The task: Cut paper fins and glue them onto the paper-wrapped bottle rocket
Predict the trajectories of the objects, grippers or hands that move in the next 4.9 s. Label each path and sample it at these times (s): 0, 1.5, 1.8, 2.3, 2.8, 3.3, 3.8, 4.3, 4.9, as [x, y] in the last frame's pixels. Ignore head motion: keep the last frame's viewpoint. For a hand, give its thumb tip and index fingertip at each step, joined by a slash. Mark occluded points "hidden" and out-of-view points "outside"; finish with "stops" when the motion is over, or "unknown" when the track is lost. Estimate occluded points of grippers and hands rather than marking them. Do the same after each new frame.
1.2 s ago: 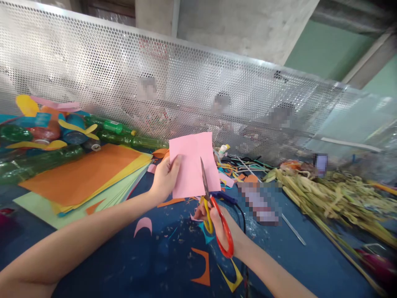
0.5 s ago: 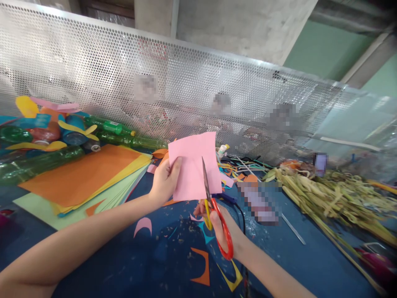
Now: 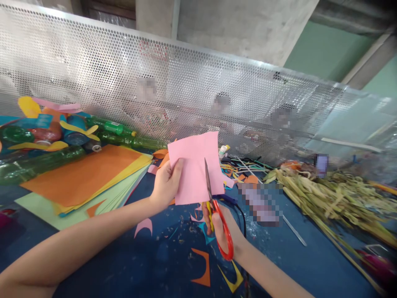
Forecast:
pink paper sheet: [195, 168] [197, 175] [197, 177] [197, 181] [198, 183] [198, 184] [195, 184] [197, 190] [198, 191]
left hand: [181, 161]/[180, 172] [188, 165]/[189, 173] [188, 167]/[189, 175] [191, 170]/[191, 179] [192, 171]/[195, 177] [192, 172]/[195, 178] [192, 173]/[194, 178] [196, 176]/[195, 186] [196, 178]/[197, 186]
right hand: [212, 211]/[207, 219] [212, 206]/[203, 216] [210, 204]/[201, 214] [212, 202]/[208, 215] [212, 203]/[209, 222] [210, 204]/[208, 223] [209, 202]/[202, 216] [213, 201]/[202, 209] [213, 198]/[206, 210]

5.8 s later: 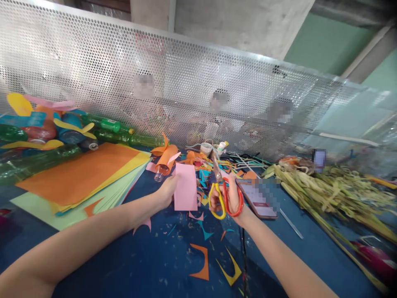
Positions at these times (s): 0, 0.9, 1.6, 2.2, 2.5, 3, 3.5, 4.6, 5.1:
red and yellow scissors: [220, 185] [212, 189] [192, 164] stops
pink paper sheet: [185, 187] hidden [196, 157] stops
long pink paper strip: hidden [185, 194] [179, 205] [182, 212] [181, 217] stops
beige pen: hidden hidden hidden [185, 161] [173, 186] [188, 193] [189, 193] [177, 196] [178, 196]
right hand: [230, 173]/[217, 196] [210, 191]/[215, 192] [194, 165]/[196, 162] [192, 174]/[192, 175] [192, 189]/[190, 190] [198, 186]/[204, 196] [199, 186]/[200, 191] [180, 212]/[187, 215] [181, 210]/[187, 213]

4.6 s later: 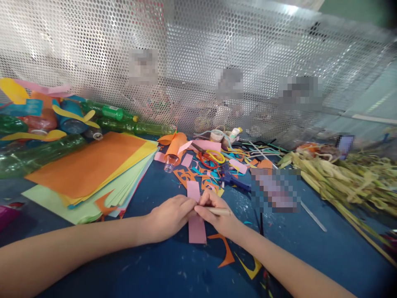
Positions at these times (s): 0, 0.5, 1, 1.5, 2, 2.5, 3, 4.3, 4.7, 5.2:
long pink paper strip: [196, 213] [196, 213] [195, 213] [195, 211] [192, 193] [218, 95] [196, 133] [187, 148] [185, 150] [182, 152]
beige pen: [214, 211] [217, 211] [214, 189] [206, 199] stops
orange paper-wrapped bottle rocket: [176, 150] [176, 150] [176, 150] [176, 147] [177, 149] [177, 170] [179, 173] [173, 179] [175, 177] [177, 182]
left hand: [193, 211]/[192, 216] [197, 210]/[196, 215] [169, 168]/[178, 165] [167, 165]/[181, 163] [171, 124]/[174, 115] [192, 141]/[187, 137] [196, 151]/[179, 120] [177, 131]/[194, 132] [180, 132]/[191, 139] [175, 125]/[190, 115]
right hand: [196, 207]/[203, 210] [197, 205]/[204, 208] [212, 186]/[206, 182] [190, 223]/[195, 217] [210, 194]/[202, 196] [241, 114]/[232, 105] [202, 128]/[194, 125] [200, 140]/[189, 139] [192, 136]/[190, 136] [193, 140]/[186, 137]

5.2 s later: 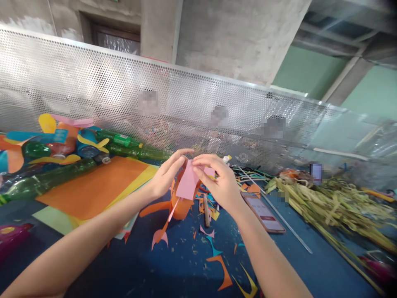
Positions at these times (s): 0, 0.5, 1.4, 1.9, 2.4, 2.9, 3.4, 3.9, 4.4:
left hand: [185, 159]/[194, 152] [185, 162]/[195, 150] [189, 163]/[193, 162] [189, 165]/[193, 162] [188, 164]/[191, 159] [188, 165]/[190, 162] [188, 166]/[185, 161] [186, 166]/[187, 164] [184, 168]/[186, 165]

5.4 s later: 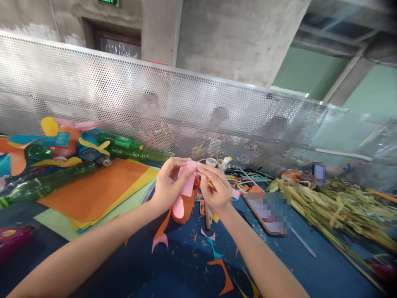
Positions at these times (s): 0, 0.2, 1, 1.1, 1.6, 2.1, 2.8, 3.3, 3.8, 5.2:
long pink paper strip: [188, 176] [188, 176] [189, 176] [189, 176] [190, 175] [190, 165] [212, 169] [196, 206] [198, 215] [199, 228]
beige pen: [208, 217] [208, 217] [208, 217] [208, 217] [208, 217] [208, 217] [208, 217] [210, 216] [211, 216] [212, 237]
orange paper-wrapped bottle rocket: [185, 204] [185, 205] [184, 205] [184, 205] [184, 204] [183, 201] [186, 178] [173, 178] [176, 188] [177, 190]
left hand: [191, 171]/[187, 167] [190, 171]/[187, 166] [188, 165]/[188, 165] [188, 165]/[188, 166] [188, 165]/[188, 165] [181, 160]/[186, 156] [194, 182]/[192, 143] [182, 191]/[187, 189] [176, 217]/[191, 205] [199, 238]/[197, 238]
right hand: [204, 177]/[197, 168] [200, 178]/[196, 167] [202, 175]/[196, 168] [203, 175]/[197, 168] [201, 172]/[198, 167] [198, 172]/[192, 161] [217, 158]/[214, 157] [195, 203]/[200, 204] [211, 209]/[211, 206] [198, 232]/[206, 233]

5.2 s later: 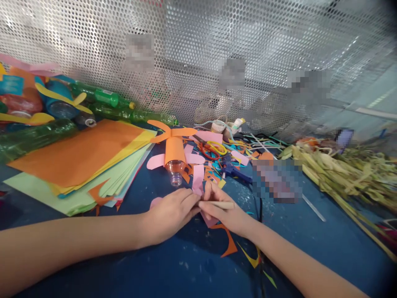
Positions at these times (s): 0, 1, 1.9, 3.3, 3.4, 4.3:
beige pen: [217, 204] [229, 188] [219, 192] [222, 196] [222, 195] [220, 191]
left hand: [201, 207]/[199, 205] [198, 235]/[204, 209] stops
right hand: [201, 202]/[210, 202] [222, 177]/[222, 189] [210, 183]/[217, 190] [209, 188]/[217, 194] [210, 187]/[218, 194] [209, 183]/[218, 191]

